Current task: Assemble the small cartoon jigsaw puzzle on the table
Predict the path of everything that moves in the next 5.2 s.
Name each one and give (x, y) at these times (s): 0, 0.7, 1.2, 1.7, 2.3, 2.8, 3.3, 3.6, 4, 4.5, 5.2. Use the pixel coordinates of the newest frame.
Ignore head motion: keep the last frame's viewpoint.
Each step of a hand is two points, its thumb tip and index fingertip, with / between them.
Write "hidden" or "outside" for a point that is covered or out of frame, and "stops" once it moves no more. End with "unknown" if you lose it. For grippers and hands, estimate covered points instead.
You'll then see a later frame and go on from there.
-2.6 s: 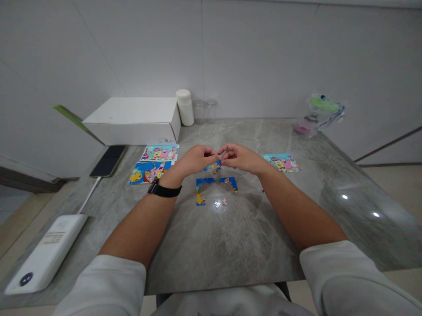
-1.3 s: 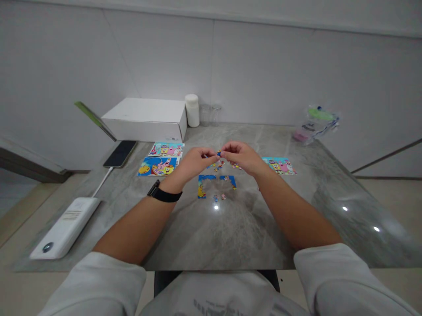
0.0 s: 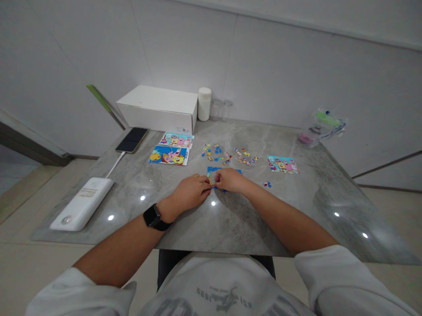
left hand: (210, 191)/(213, 190) (211, 193)/(215, 189) (211, 194)/(215, 189) (211, 194)/(215, 188) (210, 191)/(214, 188) (208, 155)/(208, 153) (218, 149)/(218, 149) (223, 153)/(225, 153) (227, 157)/(225, 156) (226, 152)/(227, 150) (223, 145)/(224, 143)
right hand: (217, 185)/(216, 184) (225, 191)/(222, 188) (222, 188)/(220, 187) (220, 188)/(220, 189) (250, 171)/(247, 172) (255, 152)/(253, 150) (255, 152)/(254, 151) (255, 153)/(250, 152) (245, 152)/(243, 151) (241, 152)/(241, 154) (239, 149)/(235, 147)

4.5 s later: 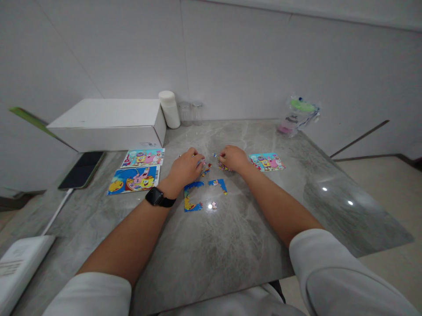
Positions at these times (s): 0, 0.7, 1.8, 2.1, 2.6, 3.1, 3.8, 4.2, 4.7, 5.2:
blue and pink puzzle piece: hidden (196, 157) (207, 153) (206, 150) (218, 166) (220, 200) stops
left hand: (202, 163)/(204, 159) (197, 156)/(198, 152) (204, 155)/(202, 158) (203, 152)/(201, 156) (200, 161)/(199, 160) (206, 214)/(208, 209) (205, 216)/(205, 211) (193, 205)/(194, 202) (193, 206)/(197, 201) (194, 204)/(197, 198)
right hand: (221, 157)/(221, 158) (218, 154)/(213, 152) (212, 148)/(210, 147) (207, 158)/(205, 149) (219, 171)/(217, 167) (222, 201)/(218, 198) (223, 206)/(219, 204) (223, 206)/(219, 204) (223, 207)/(219, 204) (226, 195)/(223, 192)

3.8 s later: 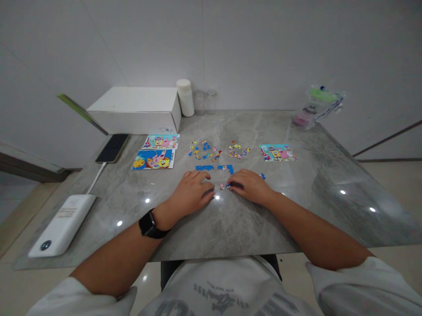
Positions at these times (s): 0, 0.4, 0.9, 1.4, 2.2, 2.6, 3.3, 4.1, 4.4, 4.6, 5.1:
yellow and blue puzzle piece: hidden hidden hidden hidden hidden hidden (242, 145) (235, 182) stops
left hand: (213, 193)/(214, 190) (203, 183)/(204, 181) (203, 184)/(207, 181) (204, 183)/(207, 179) (205, 182)/(208, 177) (205, 183)/(209, 177) (203, 180)/(208, 174) (210, 187)/(214, 183) (212, 190)/(217, 186) (216, 193)/(221, 187) (228, 204)/(230, 193)
right hand: (230, 188)/(227, 186) (230, 188)/(226, 186) (230, 189)/(226, 186) (234, 179)/(231, 176) (251, 149)/(251, 149) (248, 149)/(244, 148) (245, 148)/(242, 146) (235, 181)/(233, 180) (235, 184)/(233, 186) stops

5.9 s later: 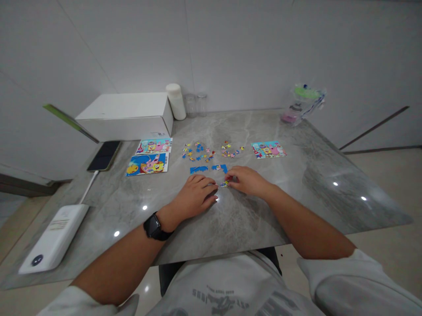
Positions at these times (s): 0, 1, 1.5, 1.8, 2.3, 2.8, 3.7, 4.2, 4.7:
yellow puzzle piece: hidden hidden (228, 144) (231, 142) (228, 174) (228, 178) stops
left hand: (218, 198)/(220, 190) (211, 189)/(212, 187) (210, 189)/(211, 186) (211, 190)/(213, 187) (221, 201)/(224, 192) (226, 200)/(229, 187) (229, 202)/(230, 187) (228, 200)/(229, 187) (206, 156)/(208, 152)
right hand: (229, 184)/(226, 182) (238, 143)/(236, 142) (232, 147)/(229, 146) (233, 144)/(230, 143) (231, 174)/(229, 174) (230, 178)/(229, 176) (230, 176)/(229, 176) (231, 173)/(229, 173) (236, 151)/(233, 150)

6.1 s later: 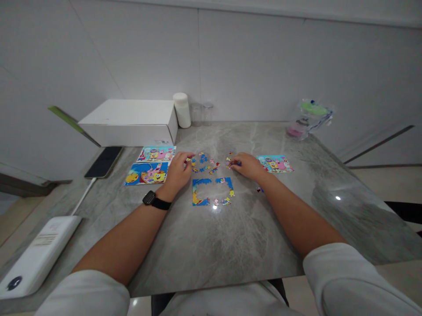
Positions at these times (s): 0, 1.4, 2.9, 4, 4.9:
pink and red puzzle piece: (232, 162) (209, 169) (213, 191) (212, 201) (211, 201)
left hand: (189, 162)/(195, 157) (210, 172)/(209, 173) (203, 201)/(206, 198) (206, 210)/(210, 206) (208, 213)/(213, 206)
right hand: (233, 165)/(231, 164) (209, 170)/(209, 166) (214, 191)/(214, 190) (218, 198)/(217, 196) (215, 202)/(215, 201)

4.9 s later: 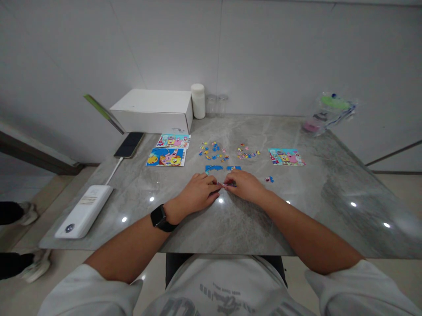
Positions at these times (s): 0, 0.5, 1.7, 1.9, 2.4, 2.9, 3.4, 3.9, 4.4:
left hand: (219, 195)/(223, 190) (219, 193)/(222, 190) (222, 198)/(227, 191) (222, 197)/(226, 191) (220, 190)/(223, 188) (206, 136)/(208, 132) (198, 143)/(201, 143) (197, 144)/(202, 141) (204, 145)/(202, 145)
right hand: (225, 187)/(225, 186) (242, 175)/(240, 174) (231, 189)/(231, 188) (232, 189)/(231, 188) (237, 172)/(235, 172) (232, 146)/(228, 142) (228, 152)/(223, 150) (229, 151)/(224, 151) (232, 143)/(228, 144)

